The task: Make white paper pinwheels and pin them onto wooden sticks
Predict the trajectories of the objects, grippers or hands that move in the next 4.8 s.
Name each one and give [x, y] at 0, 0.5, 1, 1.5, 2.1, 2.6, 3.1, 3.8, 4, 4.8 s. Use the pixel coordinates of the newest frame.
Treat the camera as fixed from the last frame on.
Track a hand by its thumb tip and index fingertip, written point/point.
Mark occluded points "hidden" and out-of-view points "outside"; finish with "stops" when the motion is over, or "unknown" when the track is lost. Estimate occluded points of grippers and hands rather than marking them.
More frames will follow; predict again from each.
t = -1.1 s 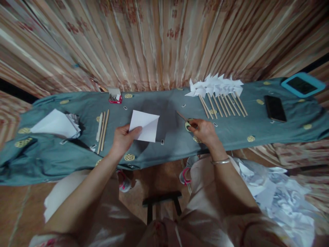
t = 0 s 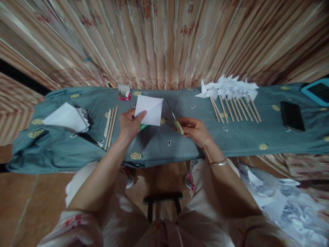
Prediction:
creased white paper square: [149, 110] [144, 106] [155, 111] [155, 111] [155, 112] [156, 112] [155, 112] [157, 113] [158, 113] [159, 116]
green-handled scissors: [176, 121] [173, 133] [173, 137] stops
left hand: [146, 112]/[144, 116] [143, 108]/[141, 112] [151, 113]/[151, 119] [152, 114]/[151, 121] [153, 114]/[151, 121] [153, 114]/[151, 121] [153, 114]/[151, 122] [154, 116]/[153, 122] [155, 116]/[153, 123] [157, 118]/[155, 125]
right hand: [178, 129]/[177, 122] [175, 137]/[166, 137] [173, 144]/[167, 139] [172, 144]/[167, 139] stops

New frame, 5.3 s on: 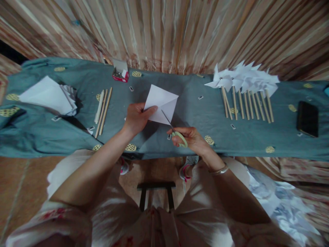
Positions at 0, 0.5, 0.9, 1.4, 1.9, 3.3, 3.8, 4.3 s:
creased white paper square: [160, 104] [160, 104] [154, 98] [168, 117] [171, 113] [151, 96] [153, 97] [155, 98]
green-handled scissors: [173, 130] [173, 130] [175, 130] [197, 110] [193, 111] [174, 128] [171, 131] [171, 131]
left hand: [157, 106]/[154, 114] [157, 107]/[155, 115] [152, 100]/[149, 108] [164, 118]/[159, 123] [164, 106]/[164, 116] [156, 103]/[152, 102] [158, 104]/[154, 105] [161, 105]/[155, 105]
right hand: [171, 139]/[168, 135] [170, 140]/[167, 135] [173, 139]/[169, 136] [185, 117]/[187, 111] [180, 119]/[185, 113] [168, 136]/[167, 131] [164, 142]/[166, 139] [164, 142]/[167, 138]

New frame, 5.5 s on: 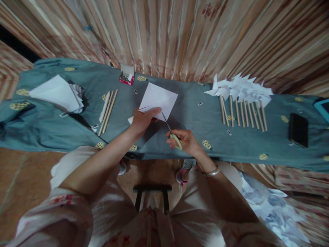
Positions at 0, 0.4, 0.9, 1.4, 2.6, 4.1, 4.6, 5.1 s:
left hand: [162, 109]/[158, 108] [163, 113]/[160, 111] [165, 115]/[162, 112] [166, 116]/[162, 113] [166, 116]/[163, 115] [166, 117]/[162, 114] [166, 117]/[163, 114] [162, 111]/[157, 108]

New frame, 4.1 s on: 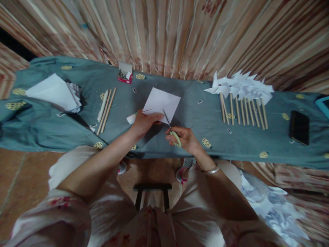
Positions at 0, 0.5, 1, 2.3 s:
creased white paper square: [161, 105] [161, 105] [153, 98] [174, 118]
green-handled scissors: [172, 130] [171, 130] [173, 131] [195, 112]
left hand: [165, 116]/[161, 112] [165, 116]/[162, 112] [161, 109]/[156, 106] [166, 121]/[164, 124]
right hand: [164, 139]/[166, 136] [164, 139]/[167, 137] [166, 140]/[169, 138] [181, 114]/[185, 113]

